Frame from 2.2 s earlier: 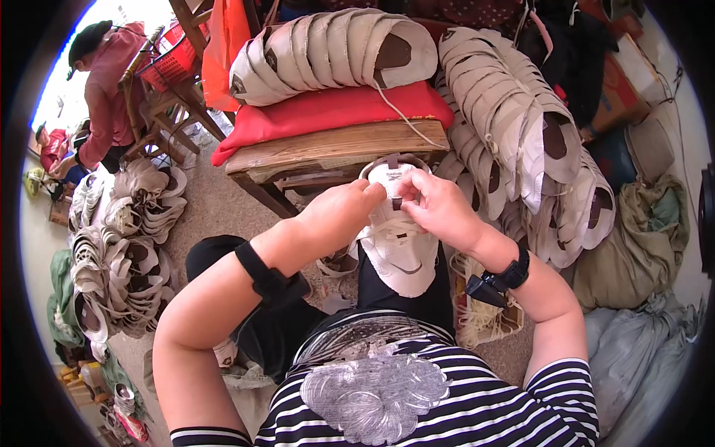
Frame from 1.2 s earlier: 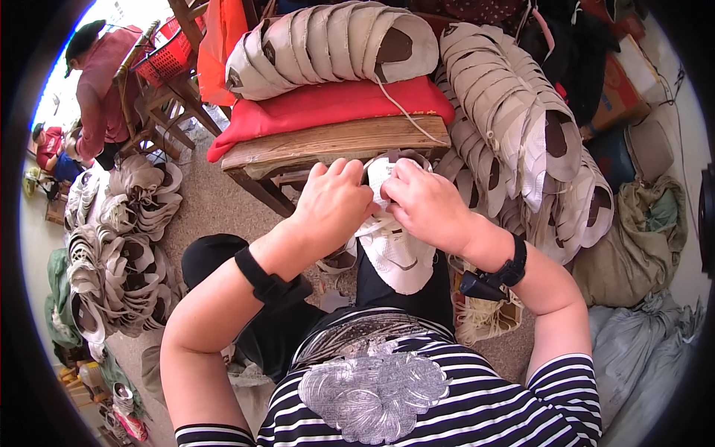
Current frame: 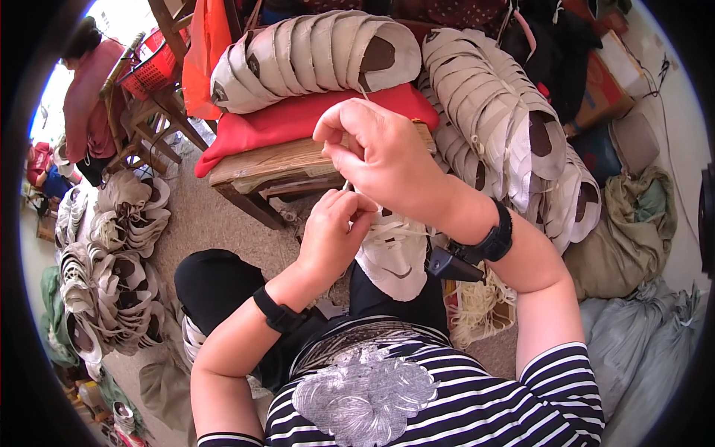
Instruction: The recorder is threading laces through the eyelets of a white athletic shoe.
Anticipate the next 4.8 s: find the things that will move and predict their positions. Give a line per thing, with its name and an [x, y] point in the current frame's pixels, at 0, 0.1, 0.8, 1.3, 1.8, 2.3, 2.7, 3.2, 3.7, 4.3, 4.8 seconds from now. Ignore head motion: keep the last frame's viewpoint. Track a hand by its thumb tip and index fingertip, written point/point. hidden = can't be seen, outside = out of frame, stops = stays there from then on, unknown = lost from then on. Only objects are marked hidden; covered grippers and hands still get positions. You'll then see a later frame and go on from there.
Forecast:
left hand: [370, 216]/[367, 210] [370, 215]/[368, 210] [372, 214]/[368, 209] [377, 214]/[377, 206] [366, 218]/[368, 200] [355, 202]/[352, 189] [368, 233]/[363, 239] [370, 218]/[367, 215] [370, 212]/[366, 210] [380, 219]/[376, 210] [376, 215]/[376, 209]
right hand: [336, 147]/[331, 132] [347, 143]/[343, 128] [373, 159]/[372, 146] [410, 220]/[412, 207] [405, 218]/[411, 204] [403, 219]/[408, 205] [404, 221]/[408, 205] [405, 218]/[409, 208] stops

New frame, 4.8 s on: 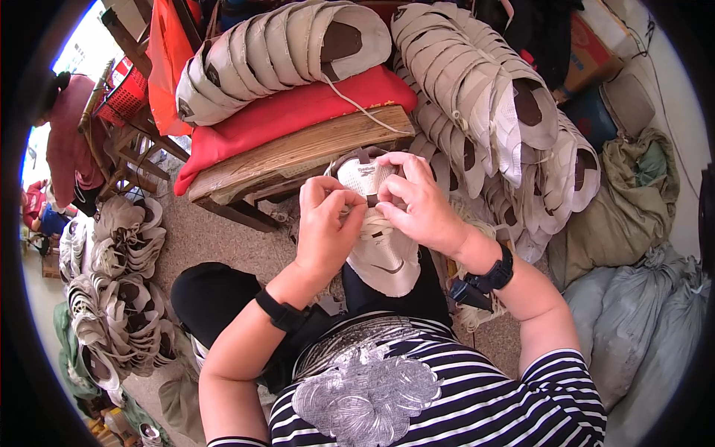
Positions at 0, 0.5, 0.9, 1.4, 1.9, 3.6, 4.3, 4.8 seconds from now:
cream shoelace: [375, 219] [372, 218] [374, 217] [382, 212] [377, 216] [378, 214] [360, 211] [359, 211]
left hand: [358, 208]/[357, 202] [345, 240]/[340, 230] [342, 233]/[338, 235] [345, 271]/[345, 265] [345, 204]/[343, 190] [344, 207]/[336, 201] [164, 208]/[167, 209] [174, 219]/[178, 233]
right hand: [388, 204]/[393, 194] [390, 191]/[393, 182] [391, 201]/[386, 189] [532, 121]/[526, 108] [471, 172]/[473, 166] [459, 196]/[462, 200] [384, 206]/[386, 195] [378, 207]/[381, 197]

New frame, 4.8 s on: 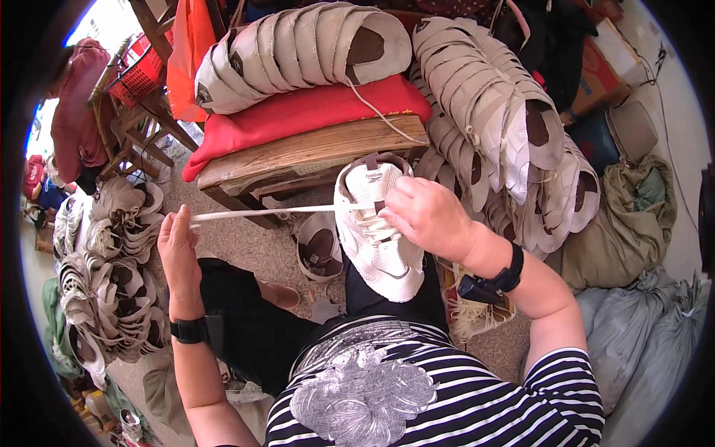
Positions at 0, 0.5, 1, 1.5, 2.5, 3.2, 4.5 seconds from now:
cream shoelace: [370, 215] [380, 217] [382, 224] [382, 223] [388, 223] [390, 220] [383, 223]
left hand: [179, 207]/[182, 221] [183, 220]/[186, 226] [351, 220]/[355, 208] [364, 220]/[360, 213] [368, 224]/[366, 218] [358, 212]/[349, 209] [337, 240]/[332, 236]
right hand: [389, 212]/[393, 202] [411, 210]/[414, 224] [391, 197]/[395, 196] [392, 217]/[397, 222] [401, 204]/[406, 199] [431, 193]/[437, 205] [471, 218]/[463, 214]

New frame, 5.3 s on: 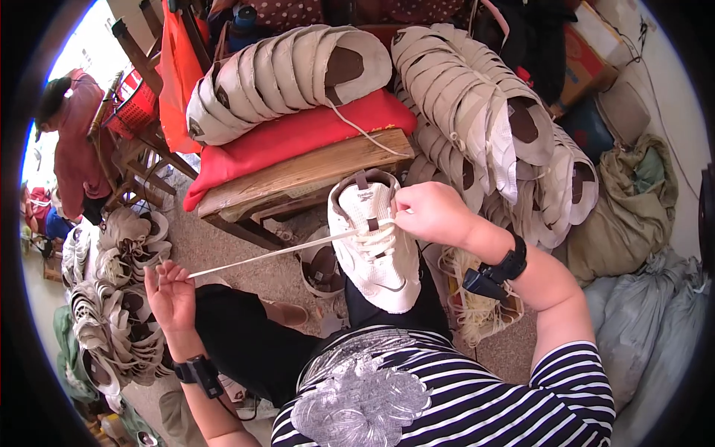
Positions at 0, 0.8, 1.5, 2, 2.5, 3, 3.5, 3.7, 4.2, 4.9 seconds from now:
cream shoelace: [373, 236] [378, 235] [378, 237] [376, 237] [374, 236] [367, 235] [342, 231] [346, 233] [368, 226] [375, 230]
left hand: [146, 266]/[157, 266] [330, 228]/[333, 225] [351, 231]/[356, 211] [346, 237]/[340, 231] [350, 207]/[349, 216] [376, 197]/[387, 197] [299, 174]/[305, 171] [296, 183]/[301, 181] [293, 195]/[299, 199] [328, 228]/[329, 234]
right hand: [402, 218]/[403, 219] [408, 216]/[403, 202] [387, 206]/[396, 209] [386, 205]/[393, 211] [380, 197]/[387, 210] [359, 164]/[365, 163] [359, 224]/[354, 221] [367, 229]/[364, 224] [440, 132]/[436, 129] [417, 194]/[413, 189]

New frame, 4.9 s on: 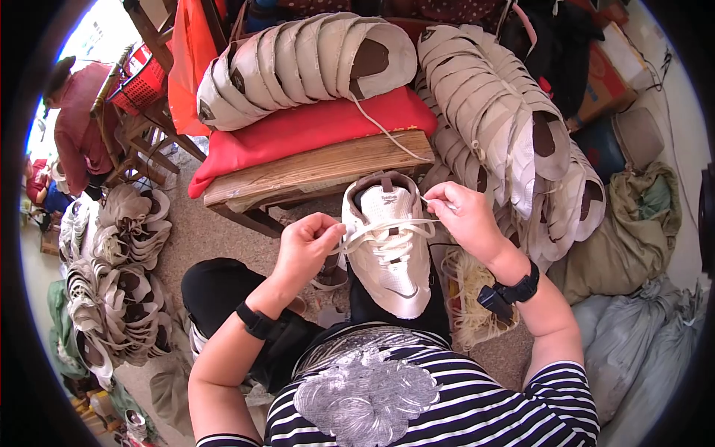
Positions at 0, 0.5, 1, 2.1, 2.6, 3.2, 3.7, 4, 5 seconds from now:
white shoe upper: [388, 244] [389, 243] [389, 243] [393, 246] [399, 248] [395, 317] stops
white shoe upper: [330, 272] [330, 272] [330, 272] [328, 251] [319, 264] [284, 265] [390, 227] [396, 234] [380, 246]
left hand: [341, 226]/[340, 232] [347, 227]/[337, 229] [351, 228]/[350, 218] [308, 254]/[308, 251] [318, 288]/[315, 286] [239, 214]/[252, 221] [310, 178]/[319, 162] [299, 176]/[302, 164] [360, 200]/[337, 181]
right hand: [434, 201]/[430, 195] [427, 211]/[425, 210] [419, 208]/[411, 193] [406, 183]/[403, 184] [404, 185]/[401, 185] [333, 297]/[317, 238] [422, 201]/[404, 185] [434, 223]/[415, 213] [392, 177]/[389, 173]

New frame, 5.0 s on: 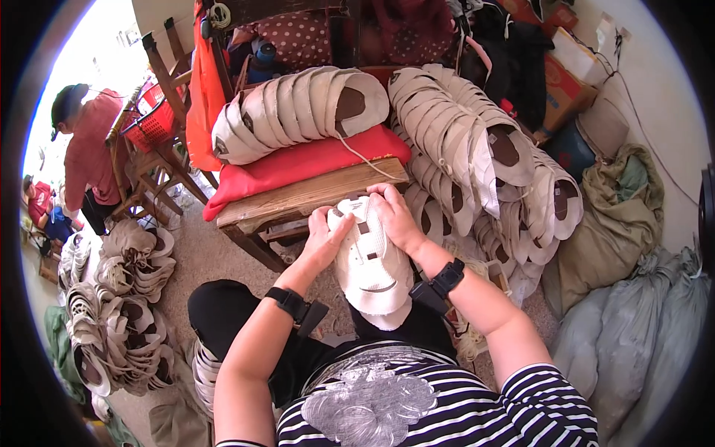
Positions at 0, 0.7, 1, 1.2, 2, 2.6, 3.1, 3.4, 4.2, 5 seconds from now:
cream shoelace: hidden hidden hidden [462, 299] [445, 254] [409, 267] [374, 261] [381, 252] [390, 250] [377, 254]
left hand: [351, 218]/[330, 207] [256, 261]/[260, 259] [235, 248]/[244, 258] [247, 257]/[256, 266] [337, 275]/[346, 245] [353, 300]/[356, 308] [375, 270]/[375, 275] [357, 261]/[366, 244] [357, 270]/[371, 252] [368, 268]/[368, 254]
right hand: [376, 196]/[374, 194] [464, 299]/[463, 302] [469, 287]/[468, 289] [454, 298]/[457, 299] [447, 261]/[441, 263] [471, 234]/[475, 235] [386, 263]/[375, 257] [390, 251]/[394, 247] [386, 256]/[390, 252] [381, 250]/[383, 244]

